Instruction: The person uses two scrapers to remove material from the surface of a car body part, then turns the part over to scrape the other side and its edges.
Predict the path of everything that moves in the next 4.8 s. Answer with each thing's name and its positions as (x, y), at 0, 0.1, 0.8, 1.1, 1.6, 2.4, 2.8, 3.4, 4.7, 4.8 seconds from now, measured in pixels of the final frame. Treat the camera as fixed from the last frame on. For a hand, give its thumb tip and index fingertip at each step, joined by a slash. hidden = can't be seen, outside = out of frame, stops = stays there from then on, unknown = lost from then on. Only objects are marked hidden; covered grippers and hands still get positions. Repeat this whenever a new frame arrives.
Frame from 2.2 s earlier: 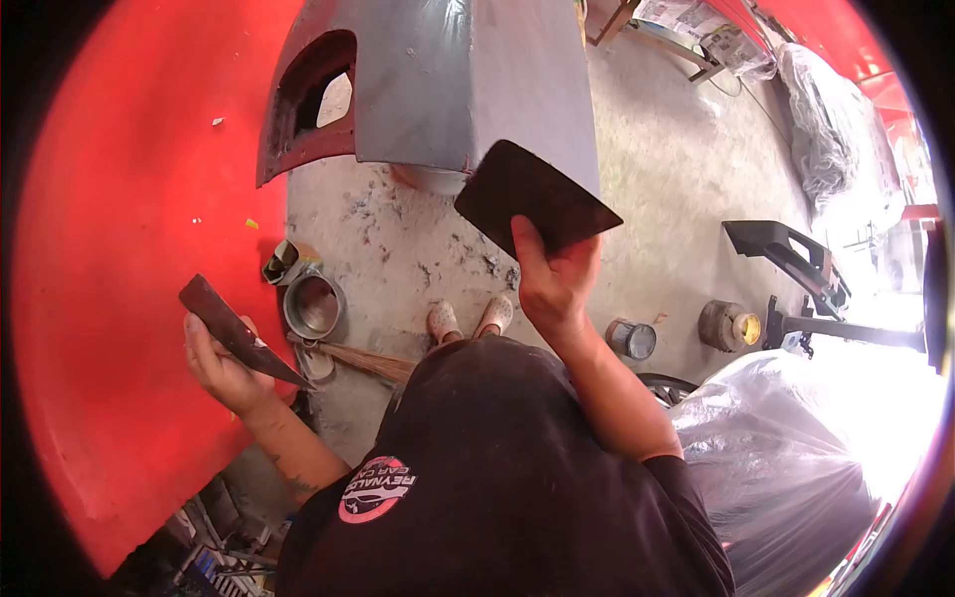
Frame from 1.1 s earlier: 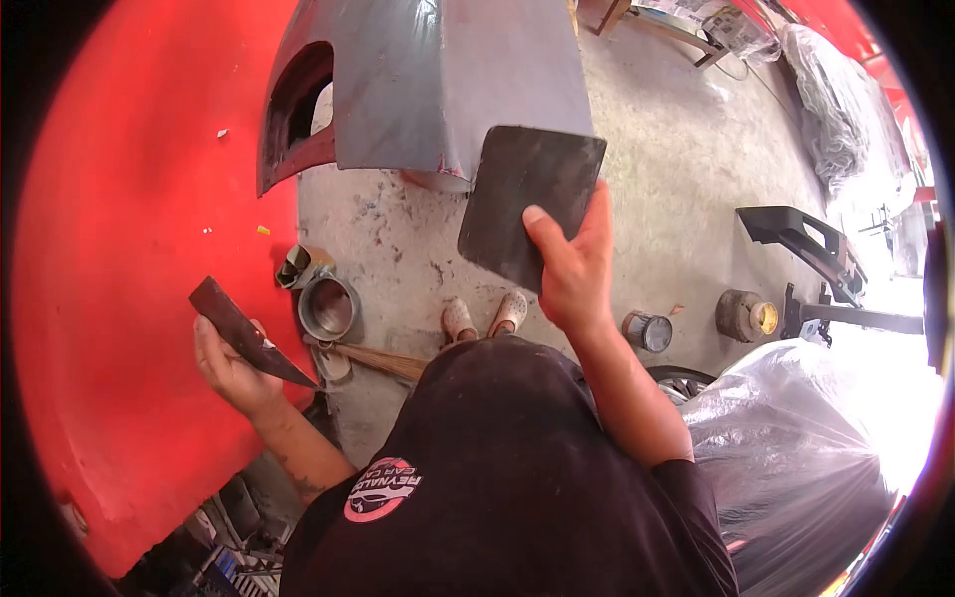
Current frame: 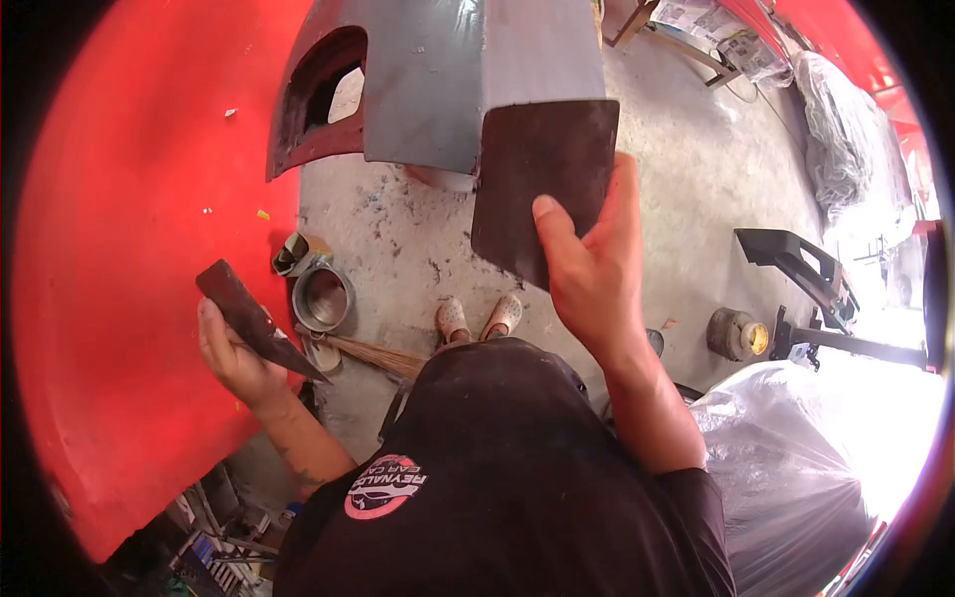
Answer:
black rounded-corner scraper: (543, 187) (536, 166) (525, 110) (547, 107) (551, 116) (535, 128) (544, 112) (560, 183) (559, 174) (559, 185)
right hand: (543, 192)/(565, 153) (540, 178)/(561, 139) (559, 129)/(532, 73) (581, 134)/(556, 76) (579, 140)/(564, 83) (564, 154)/(546, 96) (573, 151)/(551, 92) (570, 192)/(583, 147) (564, 181)/(578, 148) (567, 188)/(583, 155)

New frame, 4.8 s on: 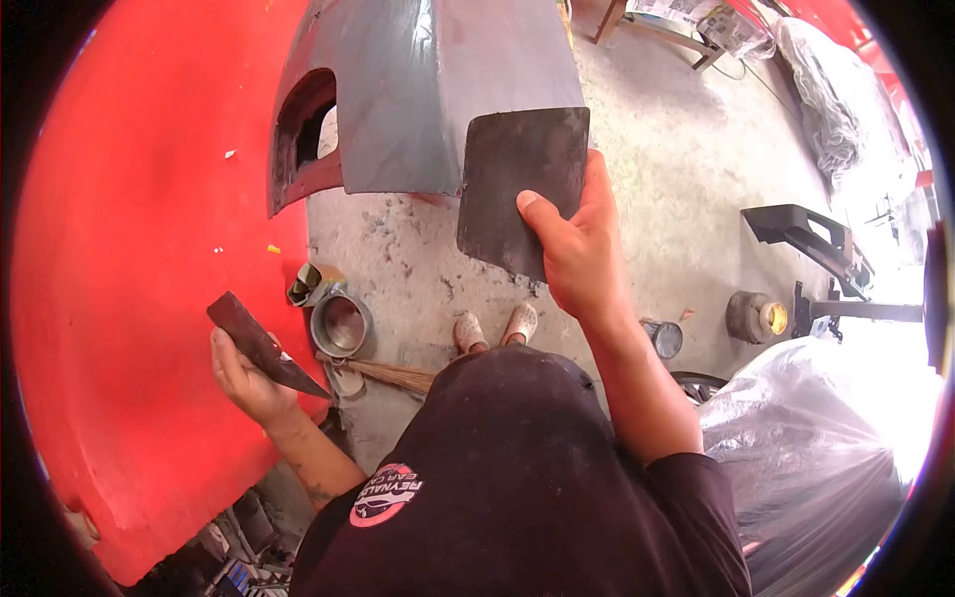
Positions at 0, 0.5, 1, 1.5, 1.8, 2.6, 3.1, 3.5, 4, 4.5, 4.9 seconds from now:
black rounded-corner scraper: (522, 188) (524, 174) (521, 130) (514, 125) (524, 120) (513, 118) (516, 112) (466, 166) (493, 111) (468, 205) (471, 218)
stained metal scraper: (263, 348) (274, 342) (267, 371) (266, 361) (267, 360) (272, 360) (274, 357) (277, 351) (272, 355) (269, 358) (295, 334)
left hand: (213, 328)/(234, 334) (222, 322)/(245, 328) (216, 360)/(241, 365) (215, 350)/(237, 349) (216, 346)/(239, 349) (215, 346)/(234, 344) (216, 345)/(236, 345) (219, 337)/(240, 338) (219, 339)/(234, 334) (222, 344)/(235, 336) (243, 319)/(254, 313)
right hand: (529, 189)/(543, 155) (530, 173)/(547, 145) (539, 151)/(530, 105) (532, 148)/(522, 98) (540, 147)/(527, 96) (535, 138)/(524, 88) (530, 137)/(522, 84) (490, 189)/(473, 138) (518, 138)/(506, 83) (508, 229)/(494, 192) (492, 247)/(491, 209)

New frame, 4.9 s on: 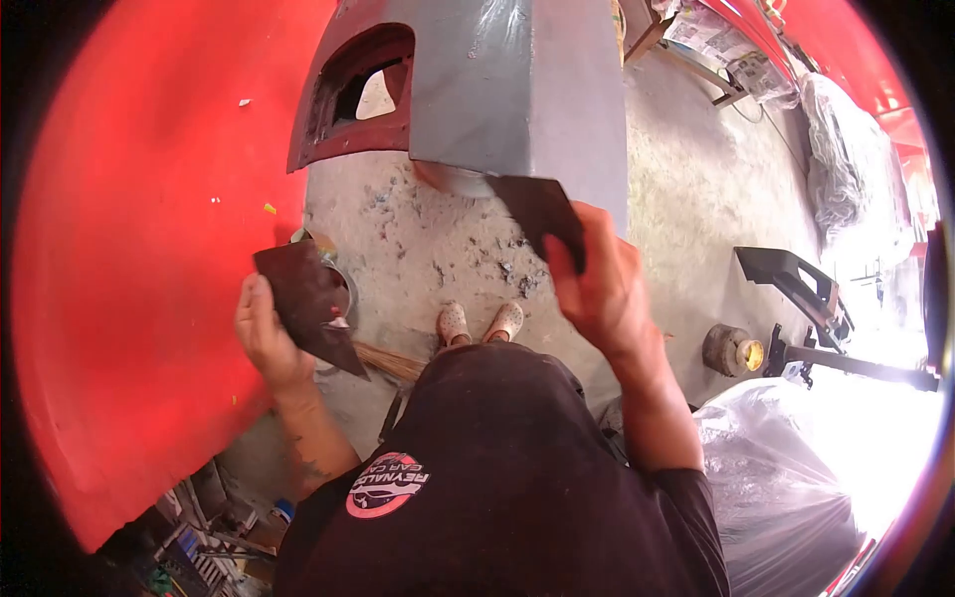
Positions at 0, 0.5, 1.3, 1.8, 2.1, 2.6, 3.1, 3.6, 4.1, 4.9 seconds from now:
black rounded-corner scraper: (540, 216) (567, 278) (507, 251) (490, 323) (519, 270) (450, 280) (564, 303) (635, 315) (606, 295) (588, 269)
stained metal scraper: (310, 306) (452, 328) (468, 335) (453, 310) (424, 312) (445, 328) (401, 324) (384, 298) (398, 292) (390, 293)
left hand: (253, 280)/(267, 275) (436, 283)/(434, 292) (451, 291)/(459, 300) (428, 271)/(438, 279) (395, 281)/(395, 286) (423, 294)/(419, 295) (372, 294)/(371, 301) (357, 270)/(361, 277) (370, 261)/(376, 271) (362, 262)/(368, 272)
right hand: (553, 249)/(564, 213) (555, 300)/(571, 260) (508, 255)/(487, 252) (469, 280)/(444, 279) (529, 280)/(525, 261) (489, 291)/(467, 278) (573, 307)/(580, 298) (639, 313)/(646, 302) (615, 298)/(627, 281) (594, 284)/(606, 272)

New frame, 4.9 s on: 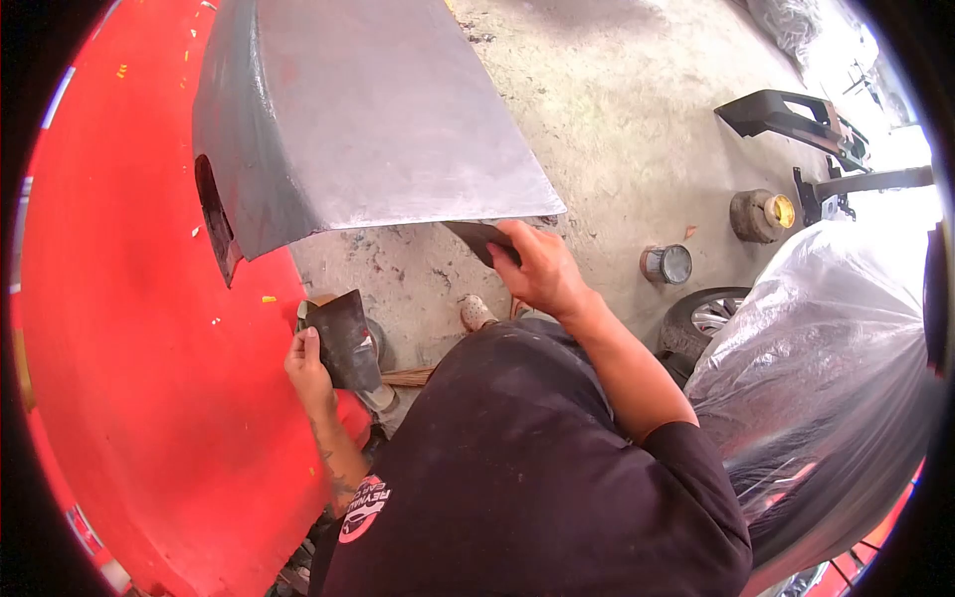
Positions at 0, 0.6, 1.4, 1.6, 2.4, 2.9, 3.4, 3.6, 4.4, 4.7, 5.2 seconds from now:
black rounded-corner scraper: (482, 240) (515, 240) (535, 241) (480, 242) (432, 252) (394, 247) (548, 253) (503, 251) (503, 253) (458, 245) (455, 198)
stained metal scraper: (345, 342) (342, 341) (336, 350) (338, 348) (340, 350) (337, 356) (345, 372) (360, 373) (366, 369) stops
left hand: (308, 330)/(319, 334) (308, 328)/(319, 333) (299, 342)/(310, 344) (302, 336)/(313, 340) (303, 338)/(314, 340) (301, 346)/(312, 348) (310, 368)/(321, 369) (324, 371)/(335, 369) (331, 367)/(343, 368) (328, 363)/(339, 363) (329, 356)/(339, 358)
right hand: (498, 250)/(501, 233) (529, 251)/(526, 241) (538, 252)/(543, 235) (490, 255)/(494, 238) (449, 256)/(452, 213) (396, 243)/(407, 195) (550, 258)/(553, 239) (504, 255)/(506, 232) (505, 247)/(506, 226) (458, 249)/(462, 224) (446, 197)/(449, 157)

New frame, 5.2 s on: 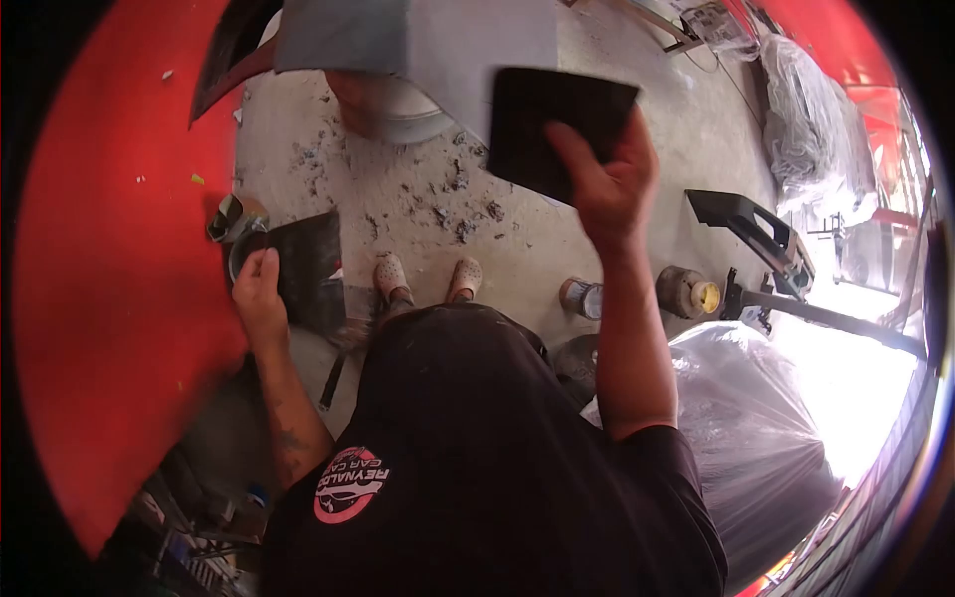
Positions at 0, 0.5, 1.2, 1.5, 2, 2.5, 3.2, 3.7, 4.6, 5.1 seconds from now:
black rounded-corner scraper: (558, 131) (574, 233) (550, 222) (533, 196) (540, 185) (568, 232) (533, 203) (546, 231) (561, 245) (568, 218)
stained metal scraper: (309, 273) (314, 279) (339, 280) (355, 275) (378, 257) (360, 265) (351, 276) (347, 276) (347, 283) (337, 286)
left hand: (268, 249)/(278, 256) (269, 260)/(282, 266) (298, 257)/(308, 264) (313, 249)/(322, 257) (347, 225)/(355, 238) (327, 232)/(335, 245) (313, 249)/(321, 259) (311, 247)/(319, 257) (307, 256)/(318, 265) (298, 264)/(308, 272)
right hand: (556, 125)/(572, 96) (581, 234)/(590, 225) (557, 225)/(564, 213) (542, 207)/(555, 191) (543, 202)/(557, 186) (575, 233)/(585, 227) (542, 206)/(552, 195) (549, 230)/(559, 220) (571, 240)/(580, 232) (576, 224)/(581, 214)

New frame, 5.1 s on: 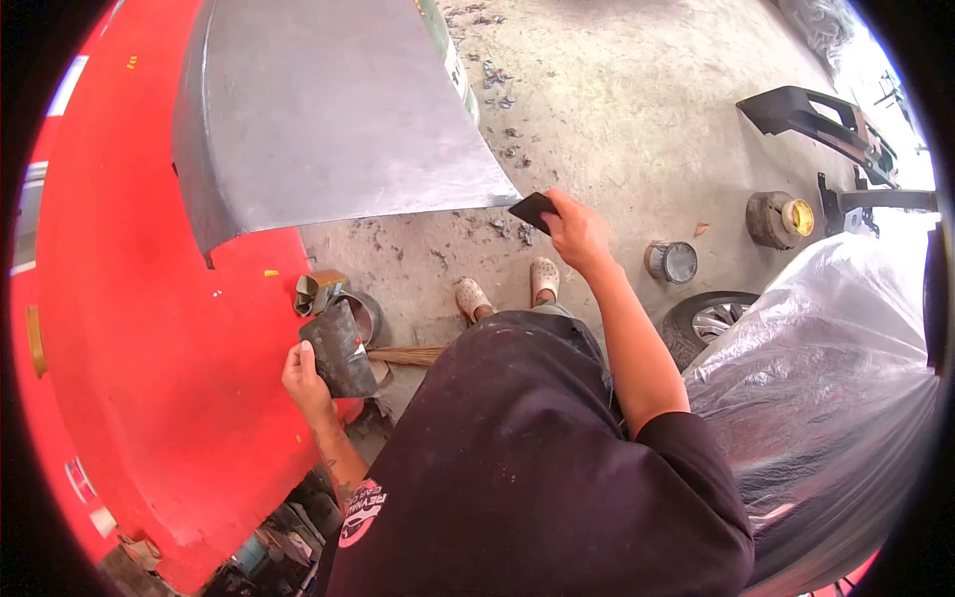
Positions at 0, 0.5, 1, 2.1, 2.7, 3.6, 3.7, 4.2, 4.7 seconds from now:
black rounded-corner scraper: (536, 212) (532, 225) (483, 225) (268, 220) (225, 230) (229, 224) (227, 217) (227, 225) (231, 225)
stained metal scraper: (339, 349) (337, 347) (339, 348) (334, 367) (322, 346) (315, 361) stops
left hand: (302, 343)/(314, 345) (300, 341)/(313, 343) (301, 341)/(313, 341) (302, 365)/(314, 365) (289, 340)/(301, 340) (287, 360)/(298, 359) stops
right hand: (547, 214)/(550, 201) (541, 221)/(545, 203) (493, 224)/(495, 202) (260, 216)/(260, 185) (218, 222)/(209, 184) (222, 218)/(207, 188) (214, 215)/(204, 181) stops

